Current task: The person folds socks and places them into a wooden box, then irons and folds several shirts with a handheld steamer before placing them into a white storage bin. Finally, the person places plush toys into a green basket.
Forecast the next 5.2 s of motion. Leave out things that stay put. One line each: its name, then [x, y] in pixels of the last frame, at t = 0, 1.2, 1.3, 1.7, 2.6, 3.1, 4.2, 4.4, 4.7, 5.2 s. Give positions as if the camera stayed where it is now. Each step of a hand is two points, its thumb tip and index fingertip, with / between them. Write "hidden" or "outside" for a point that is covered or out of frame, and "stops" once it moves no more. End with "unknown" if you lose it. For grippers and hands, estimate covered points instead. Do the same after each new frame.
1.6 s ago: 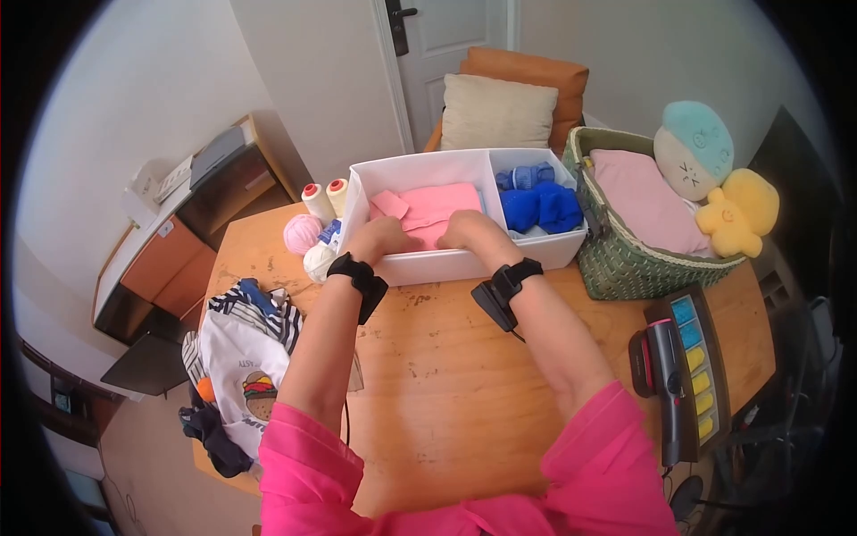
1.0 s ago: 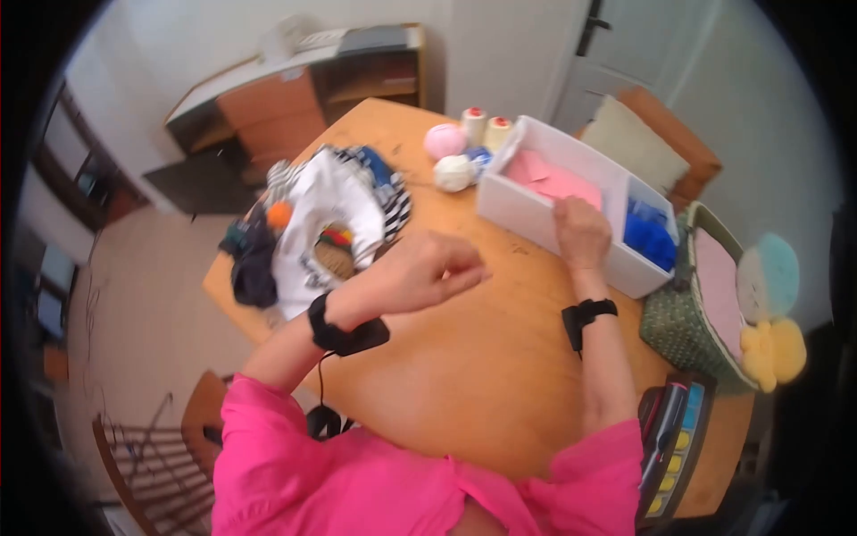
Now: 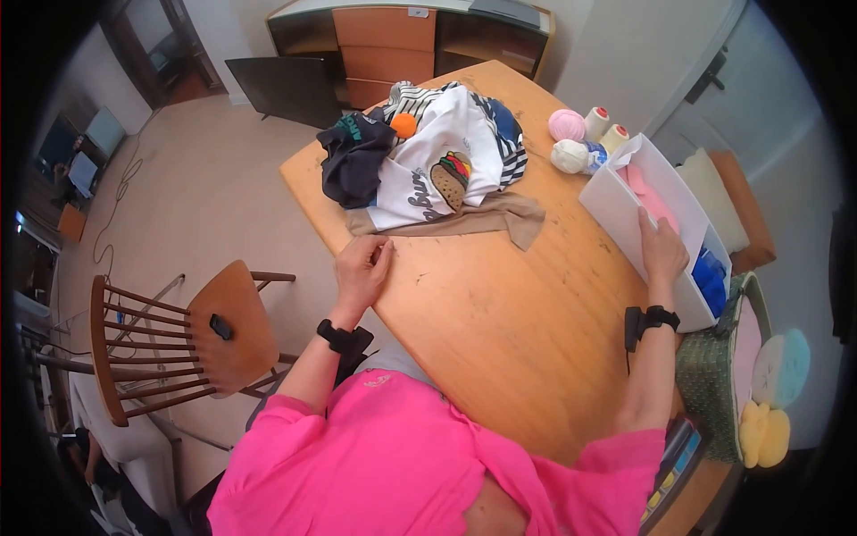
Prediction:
dark navy printed T-shirt: [355, 158] [359, 157] [359, 160] [335, 149] [572, 376] [666, 361] [671, 379] [694, 382] [652, 377] [546, 341]
left hand: [389, 244]/[385, 246] [343, 145]/[330, 146] [353, 149]/[343, 154] [302, 110]/[309, 100] [661, 427]/[684, 377] [725, 219]/[753, 215] [712, 317]/[713, 300] [759, 342]/[748, 336] [609, 329]/[621, 305] [457, 300]/[457, 282]
right hand: [642, 212]/[657, 235] [642, 214]/[657, 233] [642, 214]/[658, 233] [643, 213]/[658, 234] [666, 392]/[662, 324] [767, 378]/[786, 372] [738, 436]/[749, 429] [788, 426]/[792, 419] [767, 258]/[772, 245] [640, 402]/[667, 394]

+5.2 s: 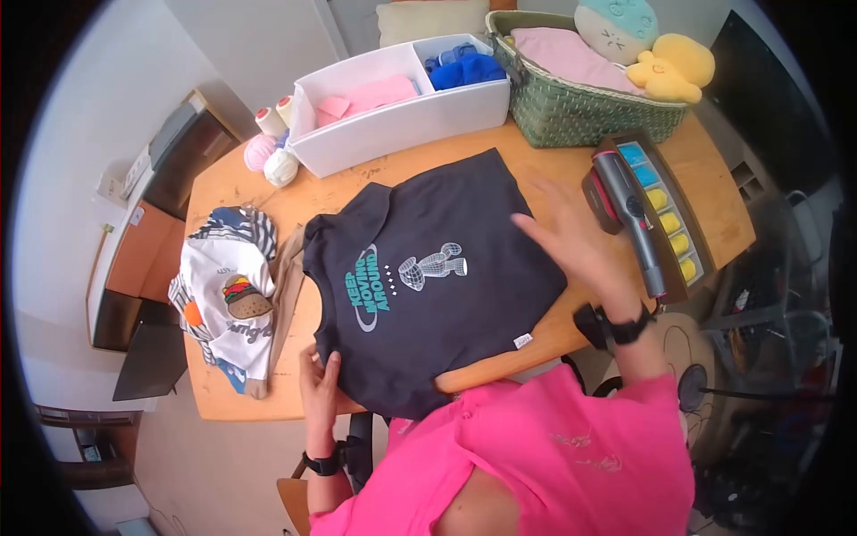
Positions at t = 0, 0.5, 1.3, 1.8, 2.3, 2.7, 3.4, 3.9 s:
dark navy printed T-shirt: [428, 275] [435, 279] [429, 275] [433, 271] [444, 263] stops
left hand: [333, 354]/[323, 342] [370, 237]/[357, 204] [330, 189]/[329, 193] [390, 216]/[389, 192] [411, 205]/[389, 168] unknown
right hand: [521, 220]/[536, 179] [548, 277]/[560, 248] [551, 298]/[561, 258] [561, 288]/[560, 255] [576, 282]/[574, 268] [560, 287]/[570, 261] [647, 246]/[664, 226] [623, 233]/[626, 236]

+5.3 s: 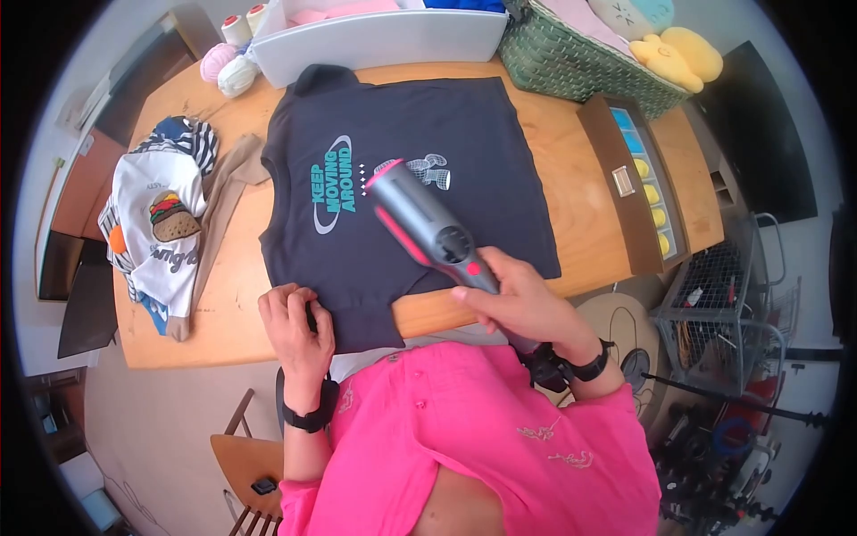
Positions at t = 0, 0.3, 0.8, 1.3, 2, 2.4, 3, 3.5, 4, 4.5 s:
gray and pink handheld steamer: [431, 228] [531, 211] [520, 171] [357, 142] [504, 110] [485, 127] [539, 131] [496, 112] [536, 113] [395, 126]
left hand: [310, 306]/[310, 296] [308, 306]/[311, 297] [310, 309]/[311, 303] [312, 310]/[311, 300] [310, 309]/[311, 301] [311, 314]/[313, 307] [308, 336]/[311, 332] [365, 166]/[360, 121] [299, 144]/[281, 116] [294, 141]/[277, 114]
right hand: [455, 291]/[464, 275] [534, 262]/[536, 256] [522, 221]/[526, 225] [370, 190]/[388, 191] [495, 133]/[498, 147] [481, 165]/[489, 174] [524, 157]/[526, 170] [486, 145]/[491, 155] [520, 139]/[523, 155] [392, 171]/[408, 176]

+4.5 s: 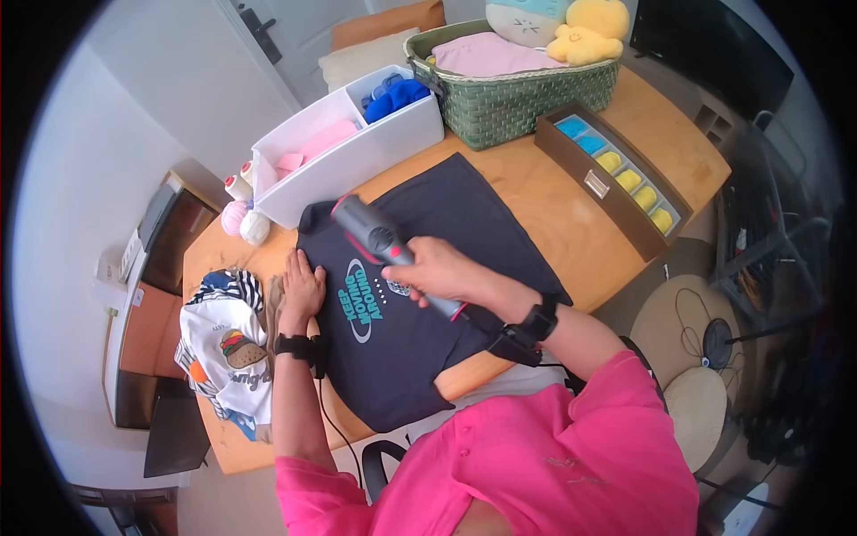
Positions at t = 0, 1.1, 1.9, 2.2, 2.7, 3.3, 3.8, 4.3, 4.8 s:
gray and pink handheld steamer: [376, 240] [469, 253] [543, 271] [581, 256] [478, 313] [563, 272] [531, 303] [587, 249] [597, 207]
right hand: [386, 274]/[404, 272] [485, 303]/[501, 301] [549, 321]/[553, 317] [580, 302]/[582, 302] [497, 360]/[499, 348] [568, 318]/[569, 314] [549, 354]/[544, 342] [594, 290]/[595, 288] [607, 236]/[605, 237]

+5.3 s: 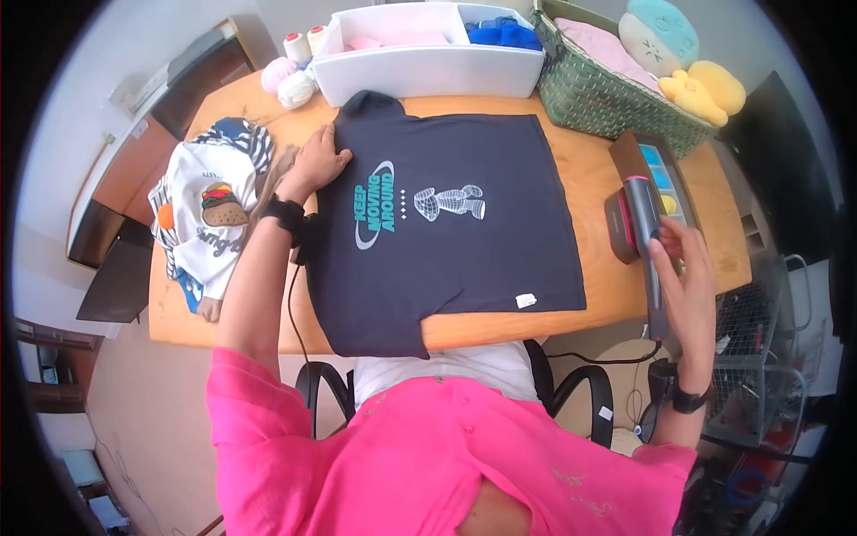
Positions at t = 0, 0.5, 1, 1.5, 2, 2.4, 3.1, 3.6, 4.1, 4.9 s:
dark navy printed T-shirt: [439, 217] [440, 218] [438, 153] [435, 154] [432, 207] [436, 212] [441, 195] [446, 196] stops
left hand: [345, 150]/[326, 123] [344, 130]/[332, 129] [313, 45]/[313, 44] [294, 244]/[276, 194] [341, 319]/[349, 298] [347, 336]/[349, 321] [333, 235]/[335, 221] [339, 232]/[330, 185] [345, 233]/[360, 188] [404, 321]/[411, 265]
right hand: [653, 242]/[666, 224] [525, 128]/[547, 123] [557, 67]/[554, 66] [609, 224]/[602, 201] [573, 283]/[576, 271] [580, 296]/[585, 285] [573, 235]/[580, 218] [582, 249]/[586, 221] [583, 250]/[578, 232] [535, 289]/[548, 240]

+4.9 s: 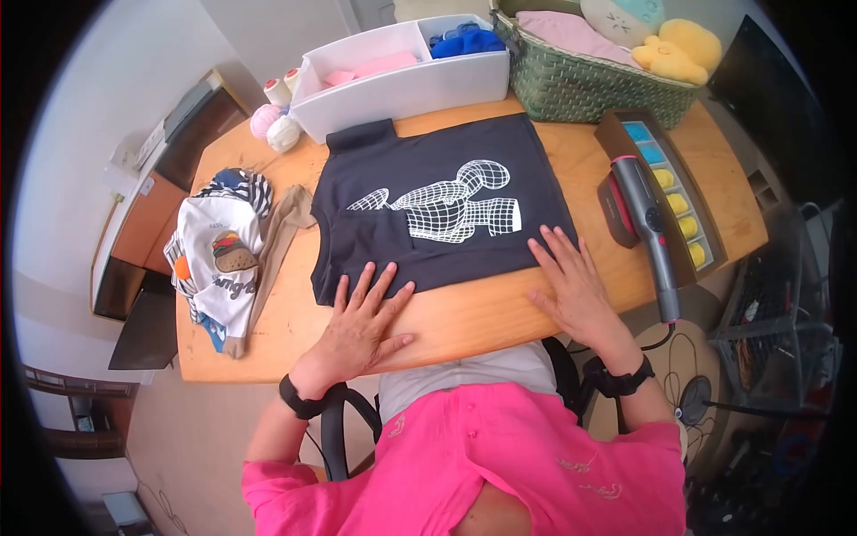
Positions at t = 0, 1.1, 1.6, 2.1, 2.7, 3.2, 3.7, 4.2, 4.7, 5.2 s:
left hand: [409, 338]/[409, 285] [339, 125]/[321, 136] [347, 133]/[346, 127] [348, 178]/[355, 170] [329, 214]/[334, 209] [328, 222]/[335, 218] [330, 225]/[334, 221] [392, 215]/[380, 170] [329, 221]/[350, 201] [360, 198]/[357, 177]
right hand: [533, 290]/[539, 240] [516, 138]/[507, 124] [509, 127]/[498, 115] [524, 152]/[517, 151] [541, 158]/[534, 157] [543, 154]/[535, 153] [544, 157]/[536, 157] [503, 185]/[500, 147] [537, 159]/[532, 155] [501, 161]/[499, 137]

